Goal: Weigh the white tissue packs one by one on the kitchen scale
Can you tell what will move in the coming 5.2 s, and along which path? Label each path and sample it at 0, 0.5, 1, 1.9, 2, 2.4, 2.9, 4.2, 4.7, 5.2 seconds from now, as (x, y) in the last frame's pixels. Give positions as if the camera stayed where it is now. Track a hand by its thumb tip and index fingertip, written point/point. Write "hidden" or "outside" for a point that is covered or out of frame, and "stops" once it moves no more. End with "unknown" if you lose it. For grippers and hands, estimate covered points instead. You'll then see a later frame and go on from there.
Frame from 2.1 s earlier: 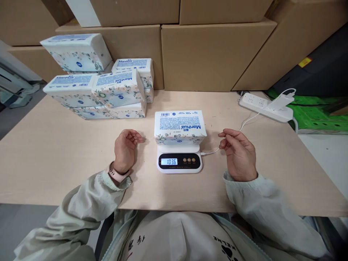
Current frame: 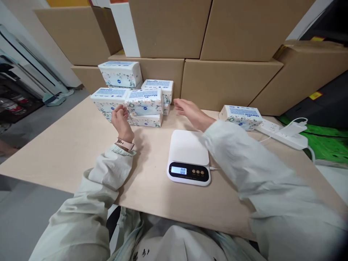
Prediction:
white Manhua tissue pack: (145, 102) (178, 115) (195, 136) (195, 136) (195, 136) (195, 136) (195, 136) (195, 135) (256, 97) (251, 99)
left hand: (121, 111)/(122, 107) (156, 133)/(158, 119) (157, 137)/(160, 132) (152, 136)/(159, 135) (152, 136)/(159, 135) (152, 136)/(159, 135) (152, 136)/(159, 135) (159, 134)/(167, 131) (241, 94)/(245, 90) (239, 95)/(240, 94)

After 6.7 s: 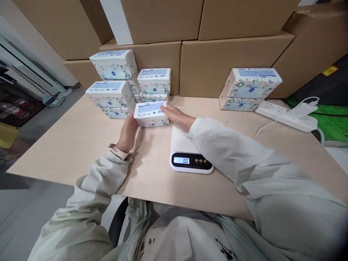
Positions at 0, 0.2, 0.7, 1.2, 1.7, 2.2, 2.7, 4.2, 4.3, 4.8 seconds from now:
white Manhua tissue pack: (152, 114) (166, 104) (192, 127) (192, 127) (192, 127) (192, 127) (192, 127) (272, 58) (270, 61) (270, 61)
left hand: (133, 112)/(142, 113) (144, 115)/(156, 106) (163, 130)/(168, 124) (154, 128)/(159, 127) (153, 128)/(158, 127) (153, 128)/(160, 129) (154, 128)/(161, 130) (225, 60)/(229, 60) (195, 66)/(198, 62) (135, 85)/(134, 79)
right hand: (155, 103)/(157, 100) (182, 99)/(180, 89) (223, 135)/(219, 122) (231, 138)/(228, 135) (228, 140)/(224, 137) (227, 141)/(222, 140) (225, 142)/(221, 141) (283, 66)/(305, 55) (295, 67)/(313, 56) unknown

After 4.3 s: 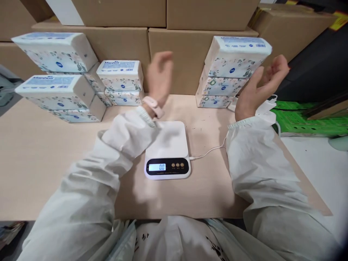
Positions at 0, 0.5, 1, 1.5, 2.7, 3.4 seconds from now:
white Manhua tissue pack: (120, 75) (120, 75) (134, 89) (164, 130) (167, 128) (167, 128)
left hand: (164, 61)/(168, 56) (97, 81)/(95, 74) unknown

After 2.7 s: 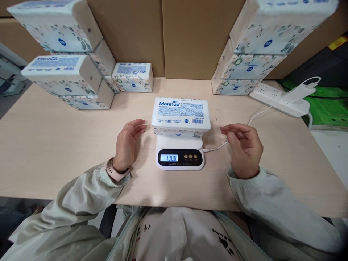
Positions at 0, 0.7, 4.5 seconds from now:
white Manhua tissue pack: (133, 77) (133, 77) (175, 109)
left hand: (132, 123)/(140, 121) (133, 123)/(141, 122) (141, 121)/(164, 113)

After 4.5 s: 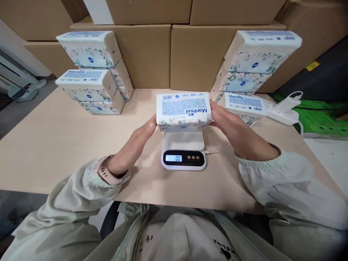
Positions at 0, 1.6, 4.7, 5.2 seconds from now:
white Manhua tissue pack: (183, 111) (257, 97) stops
white Manhua tissue pack: (86, 85) (86, 85) (125, 87) (186, 125)
left hand: (158, 118)/(174, 114) (138, 124)/(149, 124) (72, 76)/(113, 80) (163, 127)/(171, 114)

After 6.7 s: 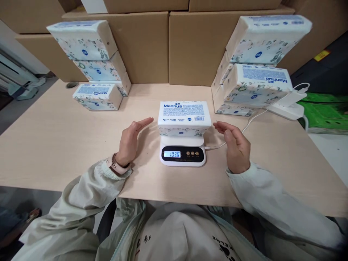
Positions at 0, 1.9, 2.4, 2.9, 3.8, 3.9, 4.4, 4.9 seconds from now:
white Manhua tissue pack: (98, 96) (98, 96) (98, 96) (129, 109) (184, 118) stops
left hand: (135, 118)/(152, 120) (251, 91)/(277, 40) (69, 72)/(82, 91) (115, 102)/(119, 104) unknown

